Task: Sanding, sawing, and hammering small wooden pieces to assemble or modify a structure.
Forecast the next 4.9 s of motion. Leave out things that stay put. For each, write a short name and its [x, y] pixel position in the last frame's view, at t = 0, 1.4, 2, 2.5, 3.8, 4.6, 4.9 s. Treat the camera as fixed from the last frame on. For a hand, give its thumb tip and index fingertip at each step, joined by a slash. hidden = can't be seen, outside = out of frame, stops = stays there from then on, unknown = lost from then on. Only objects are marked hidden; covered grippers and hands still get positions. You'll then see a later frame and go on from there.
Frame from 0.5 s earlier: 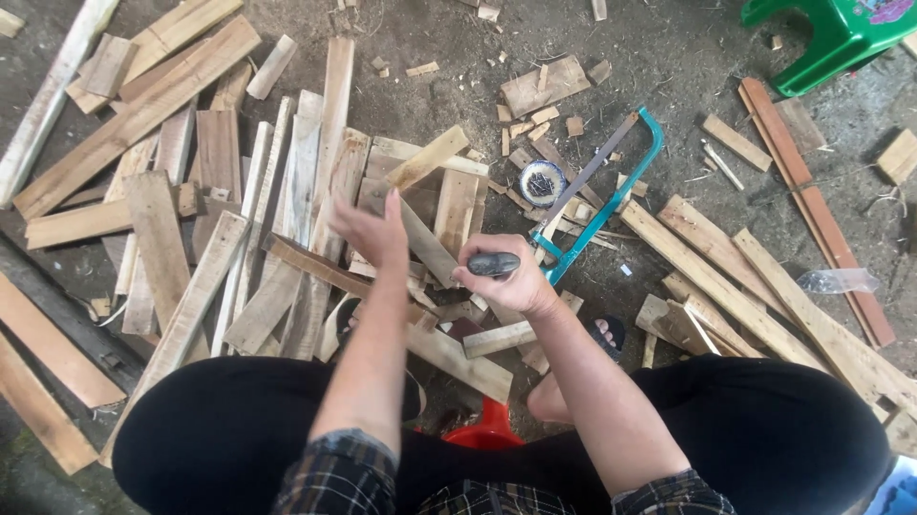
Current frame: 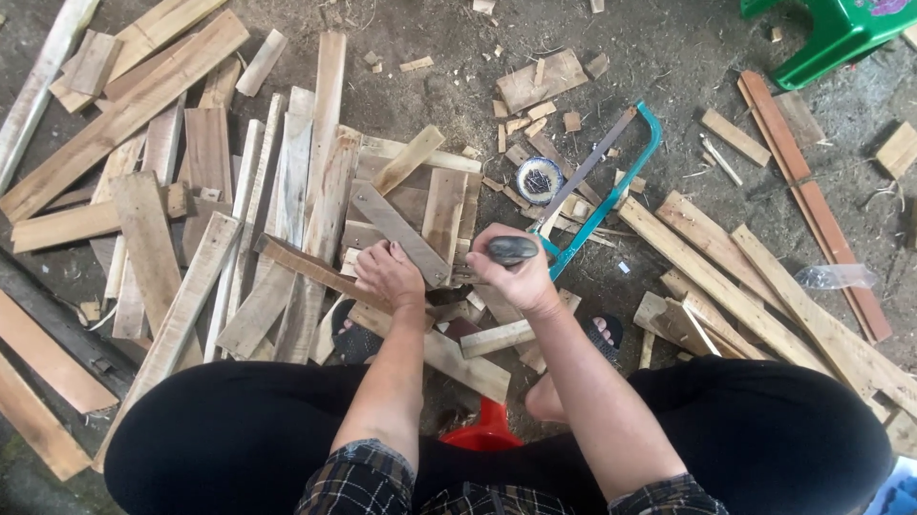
claw hammer with dark grip: [487, 267] [522, 267] [506, 320] [497, 334] [625, 311] [603, 371] [606, 365]
small frame of nailed wooden slats: [408, 215] [446, 211] [432, 240] [422, 252] [391, 292] [437, 304] [436, 319]
left hand: [394, 242]/[389, 246] [411, 199]/[380, 164] [393, 217]/[367, 184] [392, 238]/[364, 198] [402, 237]/[385, 225] [454, 275]/[439, 259] [461, 271]/[446, 258]
right hand: [467, 260]/[474, 263] [487, 267]/[503, 236] [458, 335]/[487, 331] [442, 358]/[479, 347] [599, 257]/[613, 230] [579, 322]/[606, 264] [592, 314]/[617, 262]

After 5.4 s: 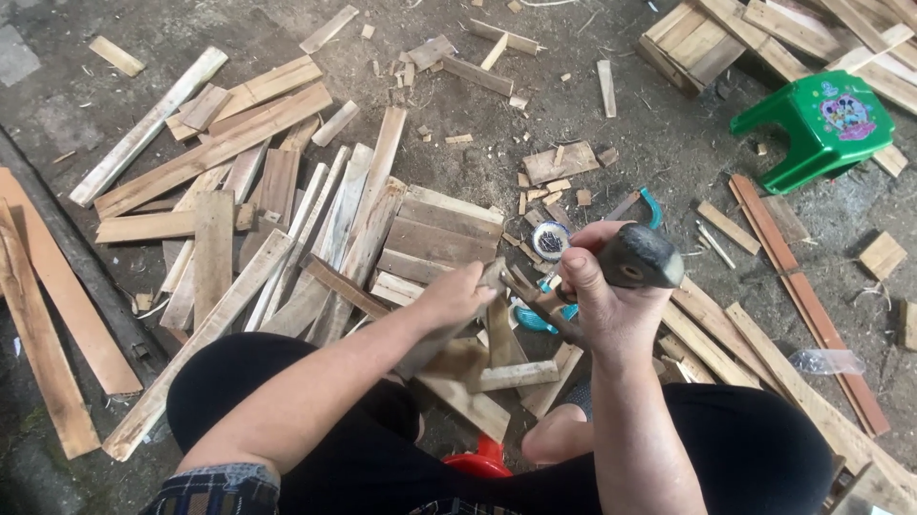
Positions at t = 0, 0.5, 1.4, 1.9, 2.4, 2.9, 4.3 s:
claw hammer with dark grip: [587, 283] [552, 270] [493, 237] [486, 228] [434, 212] [435, 204] [457, 273]
left hand: [491, 289]/[479, 285] [502, 289]/[492, 297] [460, 266]/[444, 249] [446, 269]/[437, 250] [451, 276]/[432, 263] [455, 276]/[432, 260] [448, 276]/[434, 252]
right hand: [574, 239]/[581, 237] [534, 217]/[539, 229] [465, 217]/[483, 214] [456, 212]/[475, 197] [392, 193]/[415, 197] [402, 185]/[416, 185] [403, 278]/[412, 283]

